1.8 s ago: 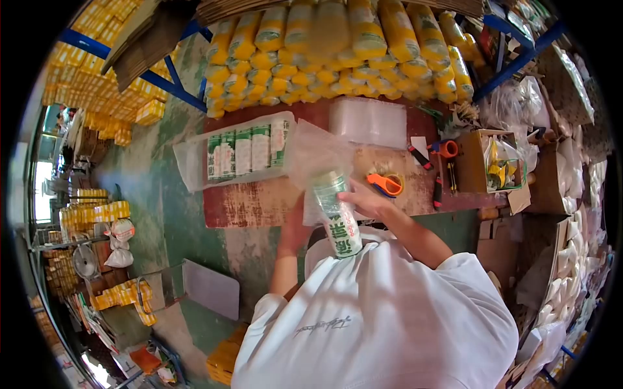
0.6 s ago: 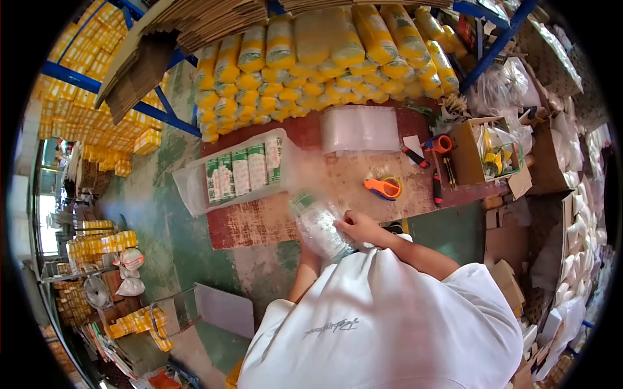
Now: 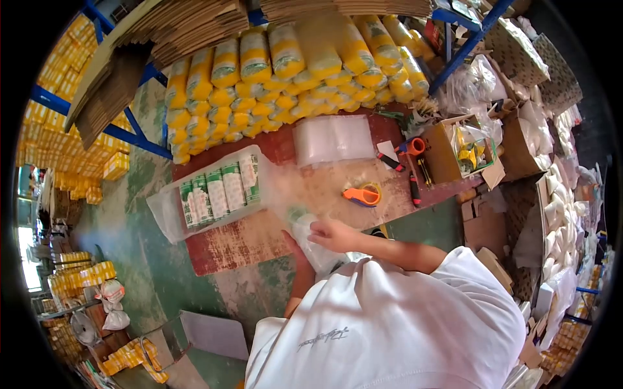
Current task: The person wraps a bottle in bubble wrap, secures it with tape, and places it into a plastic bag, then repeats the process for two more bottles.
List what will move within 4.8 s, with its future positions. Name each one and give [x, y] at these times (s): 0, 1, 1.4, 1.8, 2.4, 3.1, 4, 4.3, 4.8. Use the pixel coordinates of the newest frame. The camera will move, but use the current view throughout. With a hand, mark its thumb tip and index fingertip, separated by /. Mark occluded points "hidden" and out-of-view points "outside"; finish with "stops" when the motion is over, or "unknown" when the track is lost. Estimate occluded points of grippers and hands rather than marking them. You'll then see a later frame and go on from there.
green and white cylindrical bottle: [313, 239] [312, 228] [306, 226] [311, 228] [297, 221] [311, 227] [314, 227] [312, 223] [318, 217]
clear bubble wrap sleeve: [304, 224] [302, 219] [302, 220] [310, 223] [293, 216] [309, 225] [312, 224] [312, 223] [315, 218]
left hand: [281, 233]/[307, 218] [292, 226]/[312, 217] [291, 236]/[306, 230] [303, 240]/[320, 237] [292, 225]/[306, 217] [302, 227]/[316, 221] [303, 225]/[316, 220] [305, 225]/[316, 220] [311, 233]/[304, 234]
right hand: [310, 241]/[320, 239] [303, 206]/[309, 208] [308, 194]/[308, 191] [306, 177]/[311, 182] [312, 215]/[319, 218] [345, 223]/[343, 234] [369, 219]/[369, 224] [327, 224]/[332, 214] [336, 225]/[331, 217]

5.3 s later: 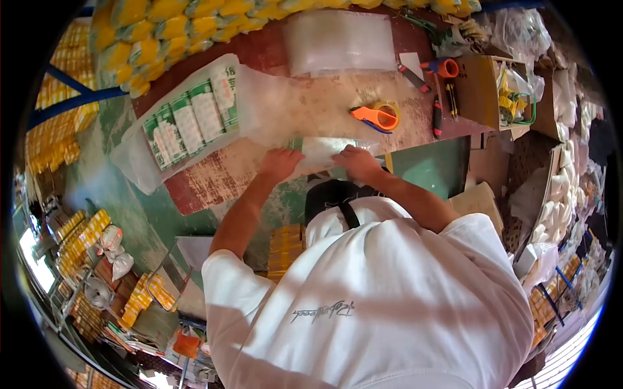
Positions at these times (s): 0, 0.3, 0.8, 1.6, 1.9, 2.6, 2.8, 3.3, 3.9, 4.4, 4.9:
green and white cylindrical bottle: [326, 151] [324, 149] [324, 147] [317, 131] [312, 133] [313, 152] [314, 152] [304, 145] stops
clear bubble wrap sleeve: [323, 151] [322, 149] [324, 147] [317, 131] [310, 137] [310, 153] [311, 153] [301, 147] stops
orange and blue tape dispenser with yellow tape: [376, 118] [376, 118] [376, 118] [379, 114] [378, 112] [343, 139] [343, 138] [341, 131] [344, 131] [342, 126] [336, 126]
left hand: [295, 163]/[296, 158] [297, 147]/[300, 142] [300, 137]/[296, 135] [331, 141]/[311, 111] [325, 138]/[312, 107] [328, 152]/[319, 137] [332, 151]/[318, 129] [330, 143]/[312, 110] [331, 137]/[317, 103] [332, 138]/[312, 108] [325, 136]/[307, 108]
right hand: [346, 166]/[337, 157] [341, 159]/[344, 154] [323, 151]/[331, 136] [364, 134]/[377, 122] [366, 125]/[378, 115] [338, 135]/[356, 148] [338, 134]/[355, 149] [337, 129]/[348, 147] [340, 131]/[353, 149] [338, 127]/[352, 142] [332, 126]/[347, 140]

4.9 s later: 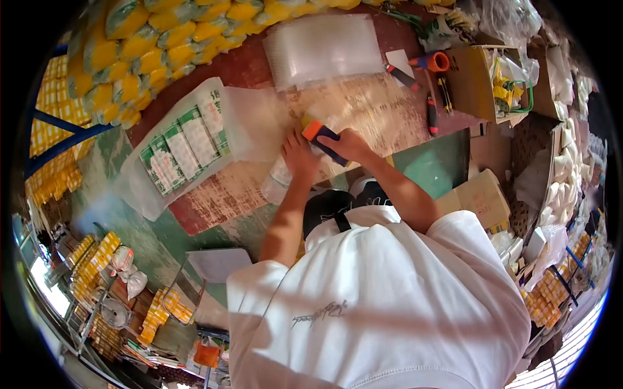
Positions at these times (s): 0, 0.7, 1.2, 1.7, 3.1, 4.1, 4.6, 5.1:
green and white cylindrical bottle: [294, 159] [290, 159] [301, 154] [325, 133] [325, 128] [307, 131] [298, 131] [286, 133]
clear bubble wrap sleeve: [292, 161] [288, 161] [298, 157] [322, 135] [325, 128] [307, 131] [298, 131] [286, 133]
orange and blue tape dispenser with yellow tape: [326, 141] [328, 143] [344, 150] [364, 155] [332, 161] [321, 161] [317, 159] [306, 162]
left hand: [318, 149]/[296, 124] [315, 148]/[293, 119] [321, 147]/[295, 119] [338, 128]/[326, 106] [322, 161]/[301, 144] [313, 167]/[287, 146] [310, 168]/[280, 148] [306, 170]/[270, 151]
right hand: [322, 141]/[340, 152] [322, 143]/[340, 154] [330, 143]/[345, 147] [363, 153]/[363, 166] [326, 159]/[348, 166] [314, 160]/[338, 162] [311, 162]/[336, 160] [300, 165]/[324, 163]

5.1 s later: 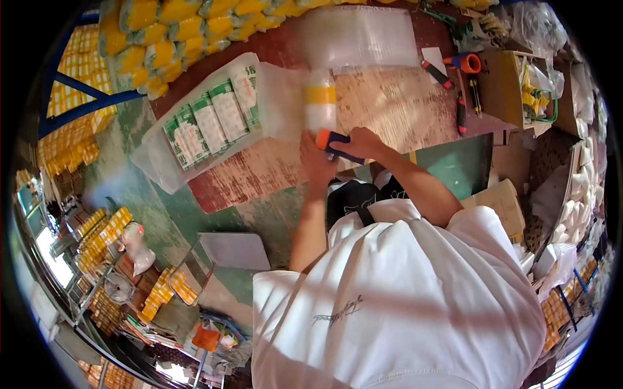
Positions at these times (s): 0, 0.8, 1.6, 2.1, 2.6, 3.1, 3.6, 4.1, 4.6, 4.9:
green and white cylindrical bottle: [320, 115] [325, 117] [320, 116] [348, 164] [356, 159] [381, 147] [377, 155] [372, 144] [364, 145] [369, 133]
clear bubble wrap sleeve: [320, 115] [325, 117] [320, 116] [348, 164] [356, 159] [381, 147] [377, 155] [372, 144] [364, 145] [369, 133]
orange and blue tape dispenser with yellow tape: [340, 145] [366, 148] [415, 112] stops
left hand: [337, 154]/[303, 131] [335, 159]/[307, 137] [332, 127]/[325, 127] [333, 154]/[347, 148] [338, 142]/[334, 137] [374, 162]/[368, 167] [375, 162]/[376, 160] [377, 146]/[372, 143] [371, 147]/[352, 137] [370, 136]/[350, 124]
right hand: [333, 147]/[356, 148] [354, 150]/[374, 145] [414, 121]/[420, 113] [374, 190]/[367, 176] [377, 175]/[373, 166] [381, 145]/[386, 134] [377, 153]/[381, 147] [373, 154]/[377, 136] [374, 141]/[380, 130] [413, 126]/[423, 113]

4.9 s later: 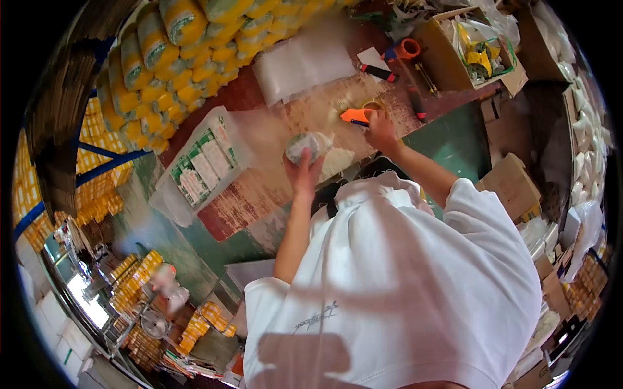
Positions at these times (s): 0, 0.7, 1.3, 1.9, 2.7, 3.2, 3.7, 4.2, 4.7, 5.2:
green and white cylindrical bottle: [308, 148] [304, 150] [301, 152] [293, 146] [271, 164] [284, 164] [279, 164] [283, 162] [272, 170] [285, 166]
clear bubble wrap sleeve: [308, 148] [304, 150] [301, 152] [293, 146] [271, 164] [284, 164] [279, 164] [283, 162] [272, 170] [285, 166]
orange and blue tape dispenser with yellow tape: [362, 116] [356, 142] [331, 150] [337, 151] [306, 144] [291, 148] [319, 135] [343, 139] [299, 161] [322, 165]
left hand: [306, 150]/[293, 145] [307, 148]/[296, 141] [304, 163]/[296, 142] [286, 139]/[279, 131] [260, 162]/[249, 159] [255, 167]/[247, 171] [298, 170]/[282, 152] [310, 161]/[302, 136] [285, 175]/[271, 145] [295, 173]/[281, 150]
right hand: [360, 128]/[365, 114] [359, 149]/[364, 147] [325, 155]/[345, 157] [330, 152]/[341, 158] [300, 152]/[318, 142] [279, 157]/[299, 138] [307, 142]/[328, 131] [335, 142]/[352, 139] [292, 165]/[316, 161] [317, 169]/[336, 168]

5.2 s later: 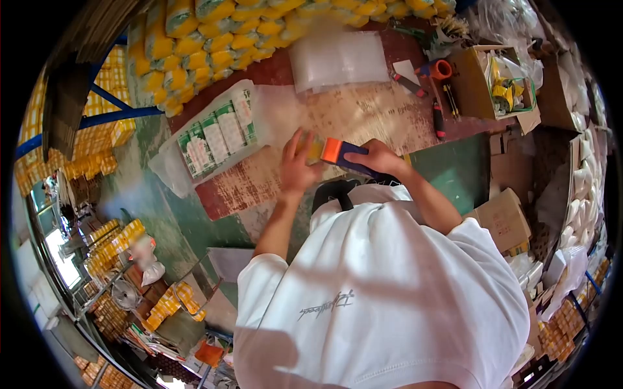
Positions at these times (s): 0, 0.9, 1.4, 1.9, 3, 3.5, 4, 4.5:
green and white cylindrical bottle: [311, 150] [310, 152] [332, 153] [327, 151] [329, 150] [317, 158] [463, 28] outside
clear bubble wrap sleeve: [311, 150] [310, 152] [332, 153] [327, 151] [329, 150] [317, 158] [463, 28] outside
orange and blue tape dispenser with yellow tape: [349, 157] [334, 149] [374, 155] [389, 160] [374, 151] [382, 123] stops
left hand: [318, 160]/[313, 132] [309, 159]/[291, 133] [325, 163]/[317, 138] [355, 163]/[361, 140] [336, 150]/[315, 133] [310, 167]/[289, 137] [360, 116]/[353, 100] [309, 212]/[312, 213]
right hand: [346, 159]/[361, 163] [329, 153]/[353, 150] [366, 156]/[386, 156] [388, 163]/[401, 164] [363, 150]/[374, 148] [371, 152]/[371, 129] [466, 38]/[456, 37] outside

